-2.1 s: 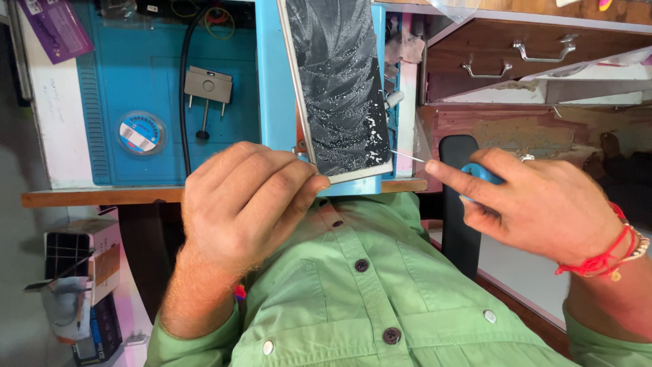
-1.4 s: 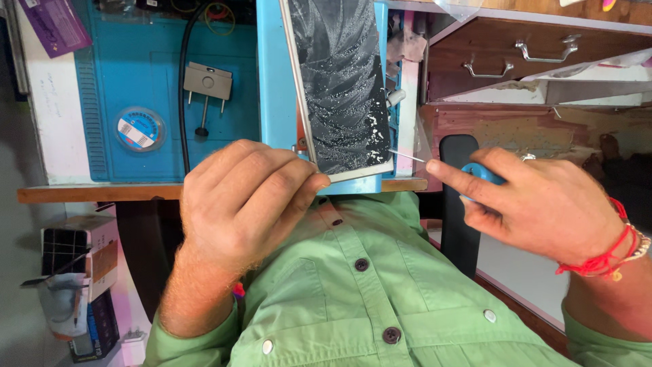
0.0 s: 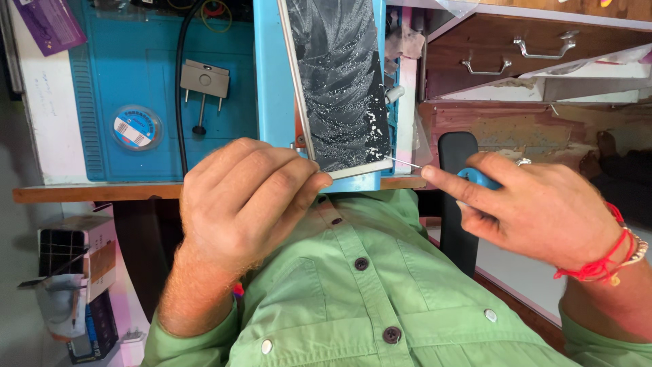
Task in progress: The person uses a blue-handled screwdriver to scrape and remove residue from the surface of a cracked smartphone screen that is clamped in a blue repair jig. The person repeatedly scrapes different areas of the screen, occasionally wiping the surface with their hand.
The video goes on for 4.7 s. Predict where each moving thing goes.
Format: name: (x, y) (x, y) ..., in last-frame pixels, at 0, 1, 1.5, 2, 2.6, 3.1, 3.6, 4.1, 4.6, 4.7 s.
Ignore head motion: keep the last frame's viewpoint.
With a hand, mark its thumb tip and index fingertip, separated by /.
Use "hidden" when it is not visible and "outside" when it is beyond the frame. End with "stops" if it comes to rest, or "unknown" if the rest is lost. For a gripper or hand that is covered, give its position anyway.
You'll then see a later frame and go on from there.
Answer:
blue-handled screwdriver: (473, 178) (498, 167) (504, 167) (504, 160) (486, 153) (484, 151) (454, 231) (463, 176) (468, 158) (467, 160)
left hand: (329, 168)/(306, 165) (382, 163)/(361, 72) (423, 298)/(401, 220) (412, 323)/(381, 250) (411, 222)/(387, 116) (406, 219)/(384, 115) (373, 238)/(369, 225) (243, 180)/(226, 179) (237, 173)/(214, 171) (233, 173)/(208, 174)
right hand: (468, 205)/(429, 170) (488, 181)/(497, 117) (493, 179)/(503, 115) (493, 174)/(503, 110) (477, 169)/(478, 102) (476, 169)/(470, 100) (461, 261)/(412, 219) (453, 209)/(413, 155) (465, 183)/(432, 120) (465, 188)/(429, 125)

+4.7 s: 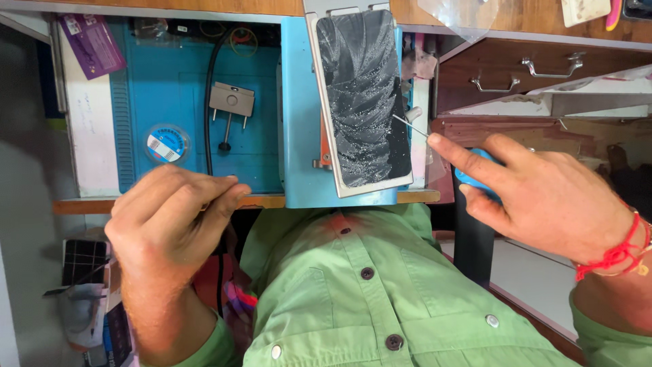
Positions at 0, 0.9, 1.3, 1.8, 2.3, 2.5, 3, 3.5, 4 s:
left hand: (245, 183)/(222, 184) (257, 190)/(216, 203) (257, 195)/(234, 190) (246, 186)/(220, 201) (249, 183)/(231, 183) (256, 185)/(215, 204) (251, 183)/(221, 196) stops
right hand: (470, 198)/(434, 137) (467, 200)/(429, 148) (466, 204)/(424, 154) (466, 201)/(426, 154) (468, 202)/(422, 158) (467, 208)/(420, 163) (468, 203)/(423, 160) (471, 204)/(426, 163) (468, 209)/(418, 168)

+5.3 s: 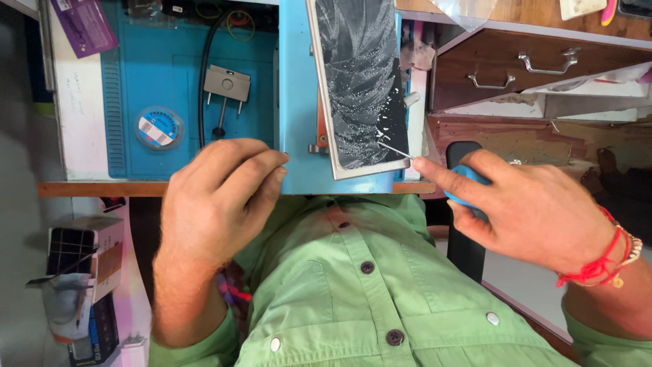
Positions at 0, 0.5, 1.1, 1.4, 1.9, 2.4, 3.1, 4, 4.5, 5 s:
blue-handled screwdriver: (464, 179) (466, 185) (468, 186) (470, 186) (467, 190) (465, 191) (461, 193) (462, 194) (463, 195) (466, 188)
left hand: (280, 168)/(278, 156) (376, 219)/(366, 165) (372, 217)/(346, 163) stops
right hand: (462, 205)/(417, 159) (458, 213)/(416, 164) (462, 211)/(423, 162) (463, 211)/(426, 160) (461, 217)/(426, 167) (453, 220)/(419, 169) (448, 223)/(416, 172) (458, 223)/(423, 172) (455, 225)/(420, 173) (458, 218)/(424, 165)

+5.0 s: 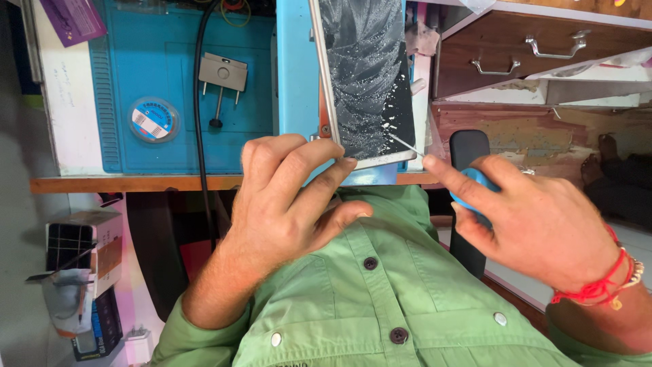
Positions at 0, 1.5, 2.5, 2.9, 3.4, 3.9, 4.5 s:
blue-handled screwdriver: (471, 185) (462, 189) (460, 191) (459, 193) (469, 181) (459, 185) (465, 183)
right hand: (461, 215)/(428, 161) (457, 220)/(419, 170) (455, 221)/(417, 171) (454, 224)/(416, 174) (460, 207)/(427, 155) (451, 215)/(417, 162) (456, 213)/(424, 158)

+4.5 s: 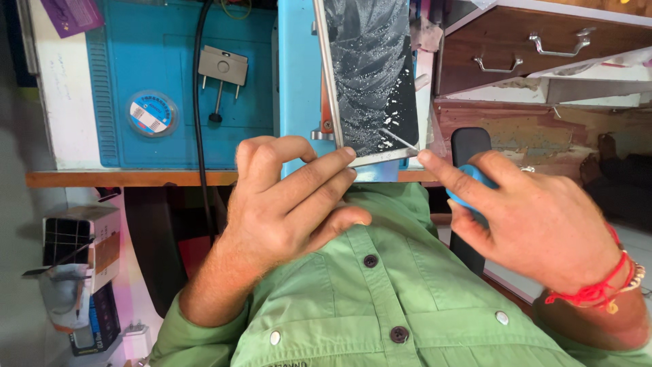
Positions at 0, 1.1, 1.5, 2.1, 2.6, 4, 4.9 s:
blue-handled screwdriver: (467, 180) (463, 186) (458, 190) (454, 193) (466, 178) (457, 185) (459, 181)
left hand: (374, 218)/(347, 170) (368, 195)/(353, 163) (365, 188)/(351, 160) (366, 188)/(351, 154) (380, 196)/(372, 142) (366, 210)/(320, 207) (347, 184)/(331, 170)
right hand: (457, 211)/(425, 156) (451, 218)/(422, 161) (446, 222)/(415, 166) (440, 222)/(403, 168) (455, 207)/(425, 152) (447, 215)/(414, 156) (447, 216)/(414, 156)

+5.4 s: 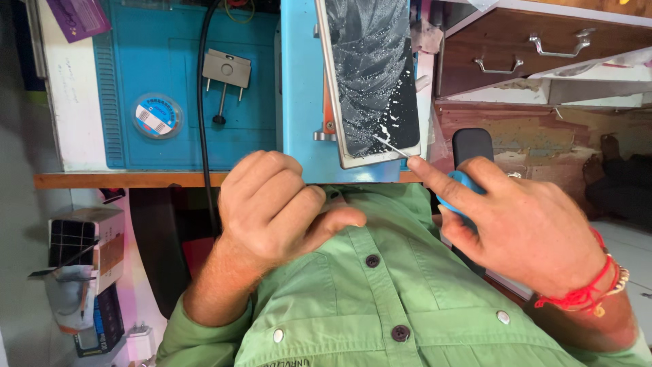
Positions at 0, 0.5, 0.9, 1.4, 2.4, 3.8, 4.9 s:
blue-handled screwdriver: (456, 187) (458, 183) (454, 188) (451, 190) (453, 189) (451, 190) (513, 166)
left hand: (370, 210)/(308, 201) (369, 208)/(314, 194) (369, 207)/(315, 193) (369, 209)/(314, 195) (369, 204)/(346, 155) (374, 209)/(343, 157) unknown
right hand: (447, 217)/(415, 159) (447, 217)/(416, 161) (444, 219)/(409, 166) (439, 219)/(405, 164) (438, 220)/(404, 166) (438, 221)/(401, 169) (495, 177)/(516, 102)

